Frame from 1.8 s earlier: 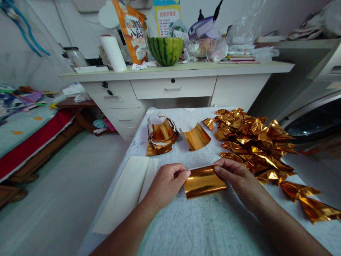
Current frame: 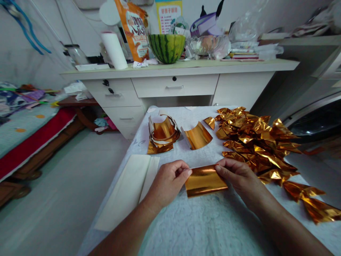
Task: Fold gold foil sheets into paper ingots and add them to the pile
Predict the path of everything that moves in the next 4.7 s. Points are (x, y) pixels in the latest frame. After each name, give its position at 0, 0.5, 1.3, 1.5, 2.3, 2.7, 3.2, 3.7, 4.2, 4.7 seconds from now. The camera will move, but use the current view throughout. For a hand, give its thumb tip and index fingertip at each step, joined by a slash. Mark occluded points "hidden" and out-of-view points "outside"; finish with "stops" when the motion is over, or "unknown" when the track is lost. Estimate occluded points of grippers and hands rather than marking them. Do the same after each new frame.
gold foil sheet with white back: (206, 180) (205, 181) (205, 180) (205, 180) (200, 181) stops
left hand: (191, 171)/(190, 177) (191, 170)/(191, 177) (190, 170)/(191, 178) (189, 171)/(190, 179) (187, 173)/(187, 179) (186, 173)/(190, 168) (192, 179)/(193, 183) (198, 196)/(194, 182) (197, 202)/(193, 182) (195, 202)/(194, 181)
right hand: (214, 165)/(216, 173) (212, 166)/(217, 175) (211, 166)/(216, 175) (210, 166)/(216, 176) (208, 169)/(213, 177) (208, 168)/(213, 170) (209, 172)/(204, 177) (202, 183)/(204, 178) (197, 193)/(203, 178) (214, 188)/(213, 165)

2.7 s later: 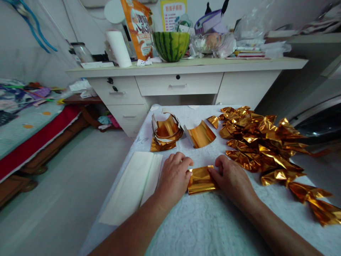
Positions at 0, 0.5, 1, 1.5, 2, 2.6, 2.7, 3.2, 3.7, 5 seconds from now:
left hand: (189, 171)/(193, 166) (194, 177)/(196, 181) (200, 195)/(197, 180) (199, 200)/(196, 180) (198, 200)/(196, 179) (198, 199)/(197, 179) (199, 200)/(196, 180) (192, 198)/(196, 181) (191, 198)/(196, 180) (201, 204)/(199, 193)
right hand: (211, 167)/(216, 169) (212, 171)/(207, 176) (205, 182)/(206, 176) (199, 191)/(206, 176) (216, 187)/(216, 164) (225, 179)/(220, 167) (219, 184)/(216, 184) (203, 191)/(205, 188) (209, 189)/(211, 178) (223, 191)/(216, 193)

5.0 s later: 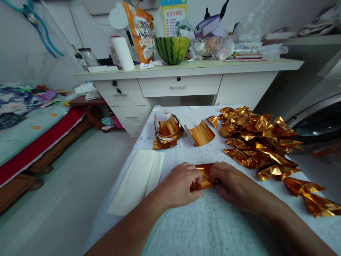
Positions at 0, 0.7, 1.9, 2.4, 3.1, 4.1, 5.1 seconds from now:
left hand: (201, 198)/(199, 187) (197, 180)/(197, 186) (194, 179)/(190, 182) (189, 178)/(190, 183) (190, 180)/(191, 180) (189, 180)/(192, 184) (186, 182)/(188, 184)
right hand: (222, 185)/(215, 187) (215, 179)/(215, 186) (214, 175)/(217, 180) (214, 176)/(217, 180) (214, 176)/(218, 179) (216, 175)/(213, 180) (199, 179)/(206, 173)

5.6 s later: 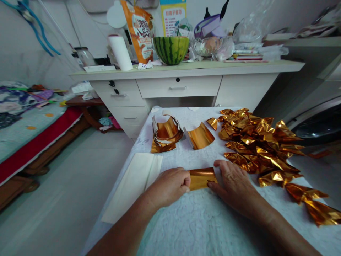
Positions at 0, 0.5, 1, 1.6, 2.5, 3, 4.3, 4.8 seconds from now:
gold foil sheet with white back: (201, 178) (202, 178) (198, 179) (200, 175) (202, 170) (204, 171) (204, 171) (203, 167)
left hand: (185, 188)/(186, 190) (185, 188)/(186, 190) (190, 194)/(187, 188) (191, 181)/(190, 187) (191, 172)/(192, 177) (193, 173)/(193, 178) (192, 166)/(191, 168) (186, 163)/(182, 155)
right hand: (212, 181)/(214, 169) (220, 179)/(216, 167) (209, 186)/(207, 188) (205, 183)/(204, 186) (215, 172)/(215, 164) (216, 168)/(216, 170) (218, 166)/(221, 165) (217, 166)/(223, 174)

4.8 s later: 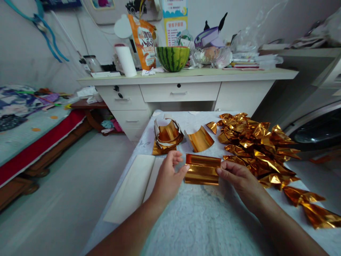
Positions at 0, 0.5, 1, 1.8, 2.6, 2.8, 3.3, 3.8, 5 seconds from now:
gold foil sheet with white back: (203, 169) (200, 166) (195, 167) (200, 168) (201, 180) (201, 181) stops
left hand: (186, 165)/(182, 157) (201, 179)/(205, 171) (196, 174)/(197, 171) (186, 164)/(188, 165) (187, 175)/(186, 165) (187, 178)/(190, 175) (190, 180)/(200, 180) (193, 184)/(202, 183) (195, 186)/(203, 182)
right hand: (216, 167)/(221, 175) (209, 171)/(208, 174) (205, 183)/(196, 171) (211, 170)/(207, 164) (211, 172)/(213, 166) (211, 174)/(211, 174) (211, 175)/(209, 176) (225, 183)/(215, 181) (212, 194)/(209, 200)

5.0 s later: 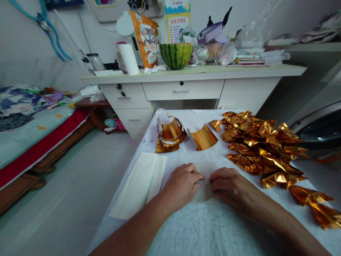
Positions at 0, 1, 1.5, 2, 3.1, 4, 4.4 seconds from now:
gold foil sheet with white back: (205, 182) (201, 176) stops
left hand: (198, 184)/(206, 180) (186, 174)/(197, 174) (191, 181)/(195, 171) (189, 180)/(185, 169) (190, 179)/(189, 169) (188, 178)/(194, 166) (189, 178)/(192, 169)
right hand: (216, 192)/(213, 198) (210, 178)/(211, 184) (211, 178)/(212, 181) (210, 178)/(213, 181) (210, 177)/(212, 180) stops

